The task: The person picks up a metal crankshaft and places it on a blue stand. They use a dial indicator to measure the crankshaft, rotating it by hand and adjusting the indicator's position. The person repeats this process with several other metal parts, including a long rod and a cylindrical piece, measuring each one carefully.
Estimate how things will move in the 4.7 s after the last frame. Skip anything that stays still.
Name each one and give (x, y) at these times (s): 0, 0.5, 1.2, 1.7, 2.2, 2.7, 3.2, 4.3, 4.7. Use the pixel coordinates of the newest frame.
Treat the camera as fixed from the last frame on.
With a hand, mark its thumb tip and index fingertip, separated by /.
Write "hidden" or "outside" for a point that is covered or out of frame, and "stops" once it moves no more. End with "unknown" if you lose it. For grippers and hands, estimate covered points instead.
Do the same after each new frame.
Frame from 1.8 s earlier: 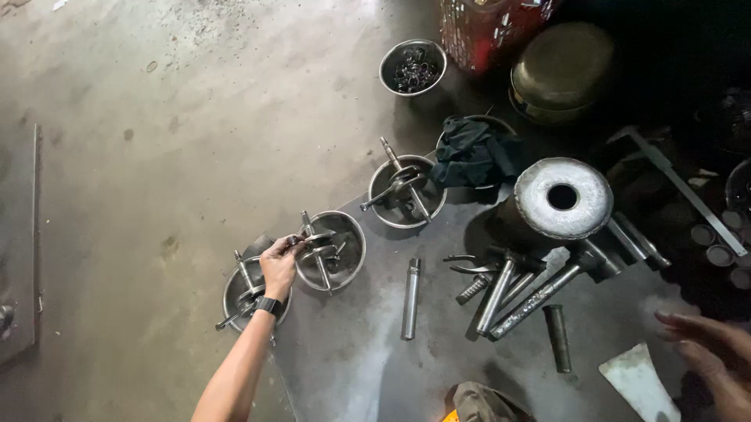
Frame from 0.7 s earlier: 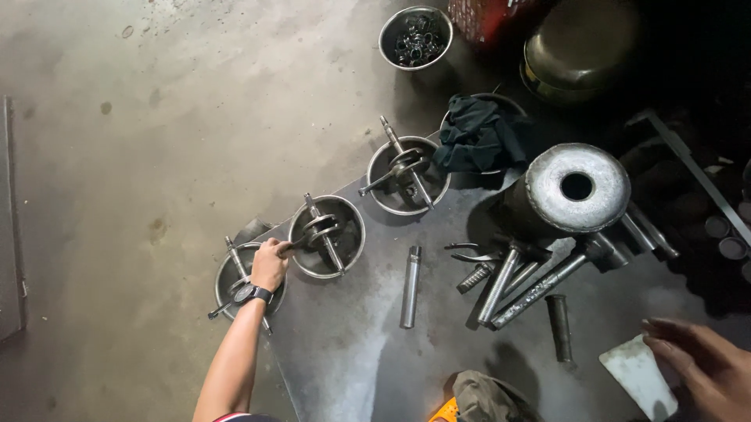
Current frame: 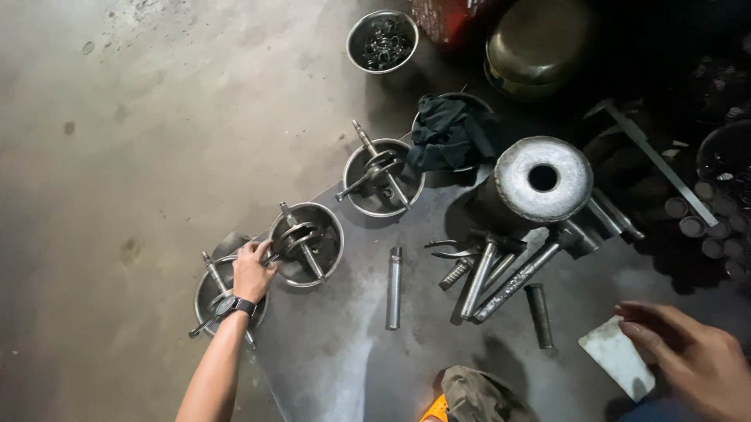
steel crankshaft with connecting rod: (380, 165) (378, 171) (442, 206) outside outside outside outside outside outside
left hand: (276, 262)/(273, 245) (350, 201)/(348, 183) (424, 188)/(415, 177) outside outside outside outside outside outside
right hand: (626, 326)/(626, 310) (643, 344)/(641, 318) (709, 395)/(729, 348) outside outside outside outside outside outside

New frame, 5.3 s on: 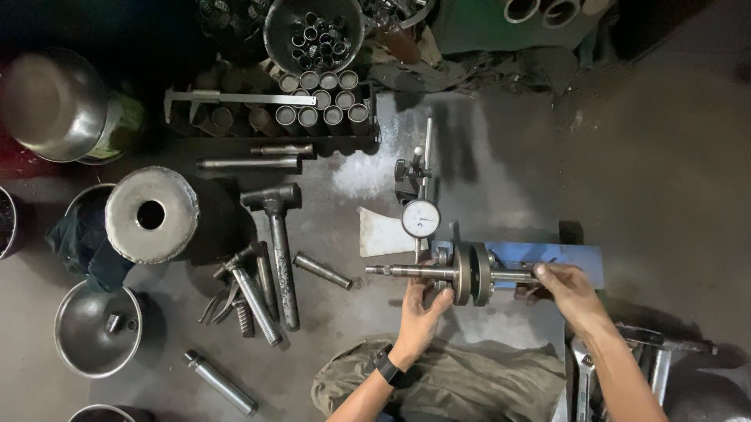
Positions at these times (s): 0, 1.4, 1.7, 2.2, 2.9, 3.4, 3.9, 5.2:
left hand: (449, 292)/(440, 269) (403, 282)/(411, 281) (400, 281)/(408, 278) (398, 280)/(407, 277) (385, 296)/(392, 262) (387, 293)/(392, 262) (408, 290)/(411, 281) (445, 303)/(438, 278)
right hand: (534, 268)/(523, 281) (532, 283)/(528, 286) (528, 292)/(525, 268) (531, 287)/(528, 277) (531, 285)/(527, 274) (529, 278)/(528, 287) (539, 269)/(525, 282) (527, 274)/(520, 289)

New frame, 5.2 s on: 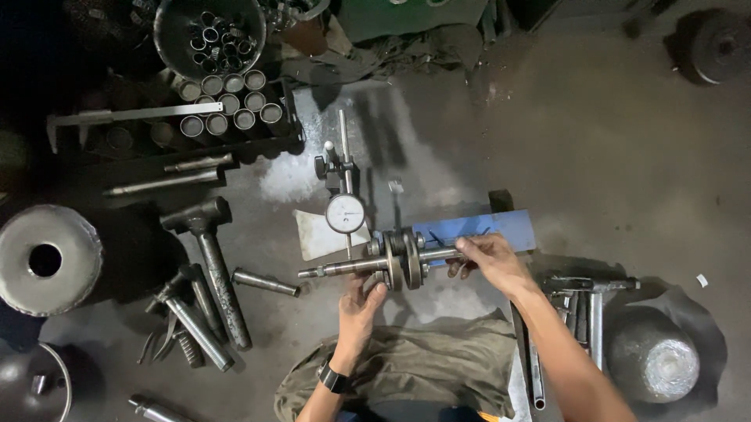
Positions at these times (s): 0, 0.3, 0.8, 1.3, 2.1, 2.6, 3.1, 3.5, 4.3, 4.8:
steel crankshaft with connecting rod: (402, 260) (402, 257) (408, 258) (408, 258) (406, 259) (402, 258) (402, 260) (409, 259) (424, 263) (428, 265)
dial indicator on magnetic stand: (345, 210) (345, 210) (345, 210) (345, 210) (345, 210) (345, 210) (345, 210) (345, 210) (322, 215) (319, 222)
left hand: (382, 287)/(374, 264) (381, 286)/(377, 273) (384, 289)/(377, 272) (384, 289)/(381, 280) (383, 288)/(379, 272) (382, 288)/(376, 269) (381, 289)/(373, 265) (324, 236)/(307, 214) (306, 201)/(298, 152) (313, 198)/(292, 159)
right hand: (456, 244)/(452, 260) (453, 262)/(449, 245) (457, 255)/(451, 250) (466, 238)/(458, 256) (462, 241)/(446, 247) (460, 239)/(446, 249) (449, 263)/(445, 251) (482, 230)/(463, 222) (498, 230)/(479, 230) (497, 227)/(480, 231)

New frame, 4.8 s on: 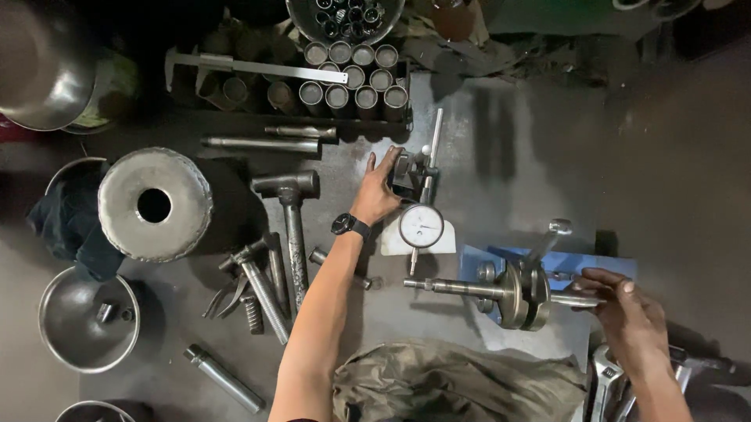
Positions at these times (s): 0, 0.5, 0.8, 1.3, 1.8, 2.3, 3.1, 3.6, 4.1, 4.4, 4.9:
steel crankshaft with connecting rod: (522, 294) (524, 294) (523, 295) (520, 297) (518, 297) (520, 292) (507, 288) stops
left hand: (407, 191)/(399, 147) (399, 195)/(399, 147) (403, 197)/(397, 147) (404, 198)/(399, 150) (400, 196)/(396, 148) (402, 241)/(385, 214) (482, 316)/(463, 273) stops
right hand: (626, 279)/(591, 274) (624, 280)/(591, 276) (618, 280)/(588, 277) (599, 289)/(579, 318) (579, 309)/(572, 305) (606, 294)/(578, 280) (569, 301)/(559, 282) (566, 294)/(562, 296) (564, 300)/(563, 289) (571, 295)/(560, 278) (567, 295)/(563, 293)

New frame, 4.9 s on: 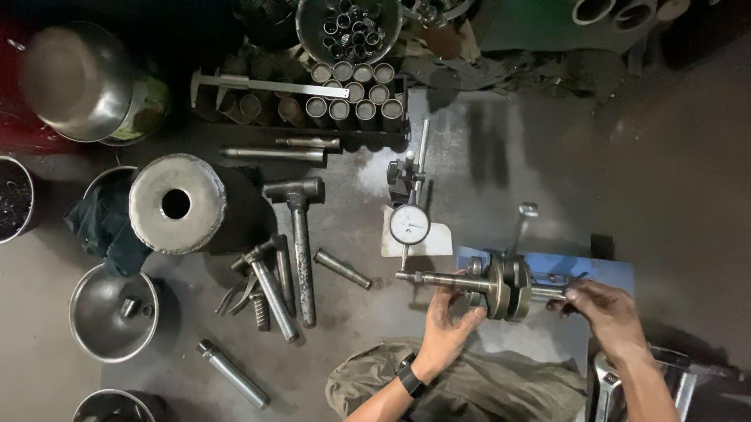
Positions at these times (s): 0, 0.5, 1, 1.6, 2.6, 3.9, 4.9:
right hand: (568, 297)/(564, 295) (569, 295)/(559, 285) (565, 300)/(562, 290) (574, 288)/(573, 292) (563, 306)/(562, 287) (565, 300)/(563, 292) (564, 312)/(562, 277)

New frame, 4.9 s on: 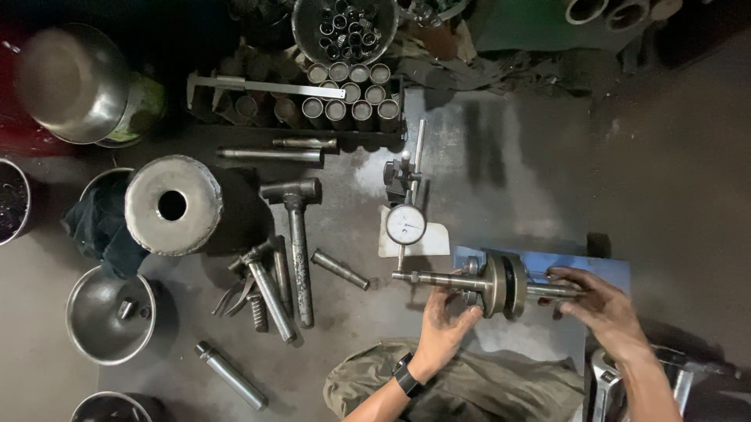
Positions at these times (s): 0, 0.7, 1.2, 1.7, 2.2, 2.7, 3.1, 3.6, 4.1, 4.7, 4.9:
steel crankshaft with connecting rod: (503, 285) outside (318, 403) (215, 386) (157, 296) (170, 291) (179, 287) (174, 288) (167, 290) (455, 415) (610, 382)
small hammer with shiny steel handle: (266, 291) (266, 291) (266, 291) (260, 293) (278, 296) (193, 270) (147, 282) (234, 260) (246, 304) (268, 315) (268, 315)
left hand: (479, 311)/(463, 276) outside/(608, 398) (246, 374)/(286, 352) (179, 414)/(191, 390) (135, 315)/(153, 312) (146, 308)/(170, 300) (159, 302)/(181, 302) (155, 305)/(174, 301) (145, 311)/(160, 310) (363, 381)/(383, 312) (493, 391)/(486, 320)
right hand: (560, 310)/(557, 275) (591, 392)/(563, 306) outside/(320, 327) (244, 338)/(263, 292) (275, 337)/(272, 296) (190, 311)/(164, 264) (138, 336)/(97, 276) (237, 297)/(223, 263) (269, 336)/(261, 300) outside/(513, 403) (658, 414)/(680, 392)

